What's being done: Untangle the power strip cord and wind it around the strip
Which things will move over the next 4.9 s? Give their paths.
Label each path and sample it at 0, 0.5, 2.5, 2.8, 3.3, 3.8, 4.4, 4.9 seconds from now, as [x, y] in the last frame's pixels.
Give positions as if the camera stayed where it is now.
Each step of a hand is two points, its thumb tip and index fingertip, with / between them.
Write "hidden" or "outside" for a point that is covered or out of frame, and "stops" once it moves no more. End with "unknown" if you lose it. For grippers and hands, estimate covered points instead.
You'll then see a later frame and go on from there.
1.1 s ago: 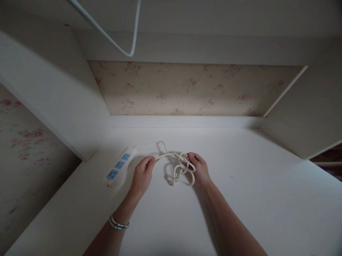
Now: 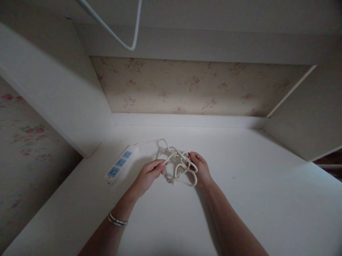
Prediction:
white power strip with cord: [178, 161] [179, 155] [167, 182] [166, 184] [163, 182] [163, 172] [161, 172] [167, 165]
left hand: [164, 165]/[167, 170] [157, 160]/[157, 167] [171, 169]/[172, 165] [171, 171]/[169, 170] [164, 167]/[163, 165] [155, 157]/[154, 158] [156, 165]/[156, 158] [171, 170]/[170, 164]
right hand: [191, 153]/[189, 158] [196, 152]/[195, 154] [173, 165]/[172, 162] [187, 158]/[180, 148] [197, 154]/[197, 147] [209, 149]/[214, 144] [181, 162]/[181, 155] [186, 159]/[185, 154]

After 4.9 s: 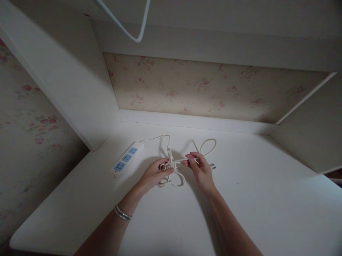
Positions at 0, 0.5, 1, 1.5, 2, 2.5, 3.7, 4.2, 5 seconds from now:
white power strip with cord: [171, 164] [170, 169] [173, 170] [170, 169] [171, 171] [172, 171] [172, 171] [172, 169] [166, 163]
left hand: [175, 170]/[173, 163] [170, 172]/[172, 168] [167, 173]/[173, 166] [169, 170]/[171, 167] [169, 171]/[171, 170] [170, 173]/[173, 171] [169, 175]/[172, 175] [168, 172]/[172, 171] [161, 165]/[166, 163]
right hand: [191, 160]/[190, 154] [201, 156]/[206, 147] [206, 158]/[198, 155] [183, 164]/[180, 166] [193, 159]/[187, 160] [198, 156]/[190, 155] [199, 155]/[197, 155] [189, 160]/[185, 161] [208, 153]/[206, 153]

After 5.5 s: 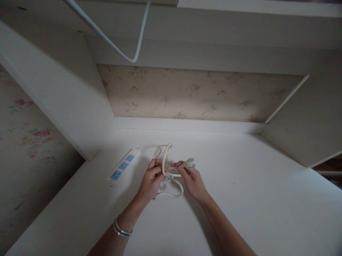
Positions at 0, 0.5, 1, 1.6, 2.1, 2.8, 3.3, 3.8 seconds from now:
left hand: [166, 174]/[169, 174] [168, 176]/[171, 176] [168, 176]/[172, 175] [172, 181]/[177, 182] [164, 178]/[164, 174] [163, 174]/[163, 168] [164, 172]/[165, 168] [165, 172]/[166, 168]
right hand: [180, 166]/[177, 167] [186, 160]/[175, 163] [181, 165]/[177, 161] [174, 170]/[175, 170] [166, 182]/[164, 180] [183, 168]/[183, 163] [214, 160]/[222, 155] [179, 168]/[177, 165]

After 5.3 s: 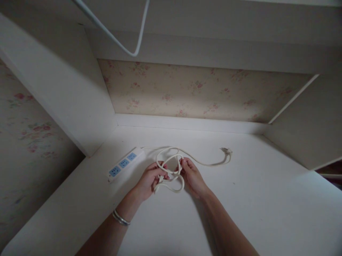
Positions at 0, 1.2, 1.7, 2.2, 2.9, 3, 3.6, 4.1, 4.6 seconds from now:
white power strip with cord: [169, 171] [168, 172] [163, 172] [163, 168] [163, 172] [163, 175] [165, 172] [164, 174] [165, 171]
left hand: [166, 174]/[166, 168] [156, 167]/[156, 160] [156, 166]/[158, 160] [155, 164]/[158, 159] [160, 163]/[162, 159] [162, 164]/[163, 161] [162, 163]/[161, 165] [162, 163]/[164, 159] [165, 166]/[168, 159]
right hand: [184, 160]/[180, 164] [182, 165]/[179, 166] [196, 154]/[188, 154] [222, 157]/[222, 157] [189, 160]/[185, 160] [180, 165]/[175, 166] [209, 153]/[205, 154] [190, 162]/[188, 160] [167, 176]/[162, 180]

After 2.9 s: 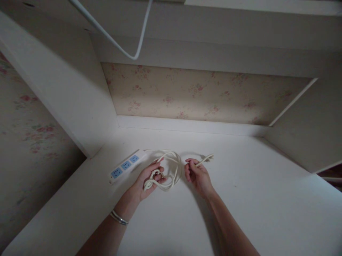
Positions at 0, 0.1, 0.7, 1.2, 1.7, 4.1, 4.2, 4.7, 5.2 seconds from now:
left hand: [161, 165]/[163, 161] [163, 166]/[165, 163] [163, 165]/[163, 167] [164, 165]/[165, 161] [166, 168]/[170, 161] [160, 167]/[161, 168] [161, 168]/[164, 164] [150, 164]/[156, 155] [166, 182]/[169, 171]
right hand: [191, 162]/[186, 163] [181, 168]/[176, 168] [211, 155]/[206, 156] [191, 164]/[190, 162] [168, 178]/[164, 182] unknown

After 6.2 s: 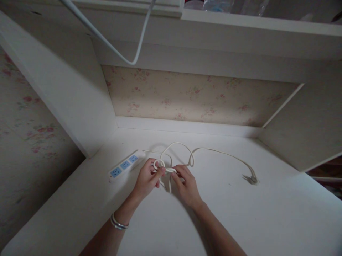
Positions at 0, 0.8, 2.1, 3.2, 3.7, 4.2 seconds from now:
white power strip with cord: [166, 169] [166, 171] [162, 174] [167, 171] [169, 176] [165, 174]
left hand: [164, 168]/[159, 166] [166, 171]/[166, 159] [159, 164]/[161, 161] [170, 172]/[172, 177] [168, 169]/[169, 176] [165, 163]/[162, 172]
right hand: [173, 176]/[170, 172] [170, 178]/[170, 185] [173, 182]/[168, 185] [175, 192]/[169, 181] [187, 185]/[179, 167] [184, 181]/[176, 169]

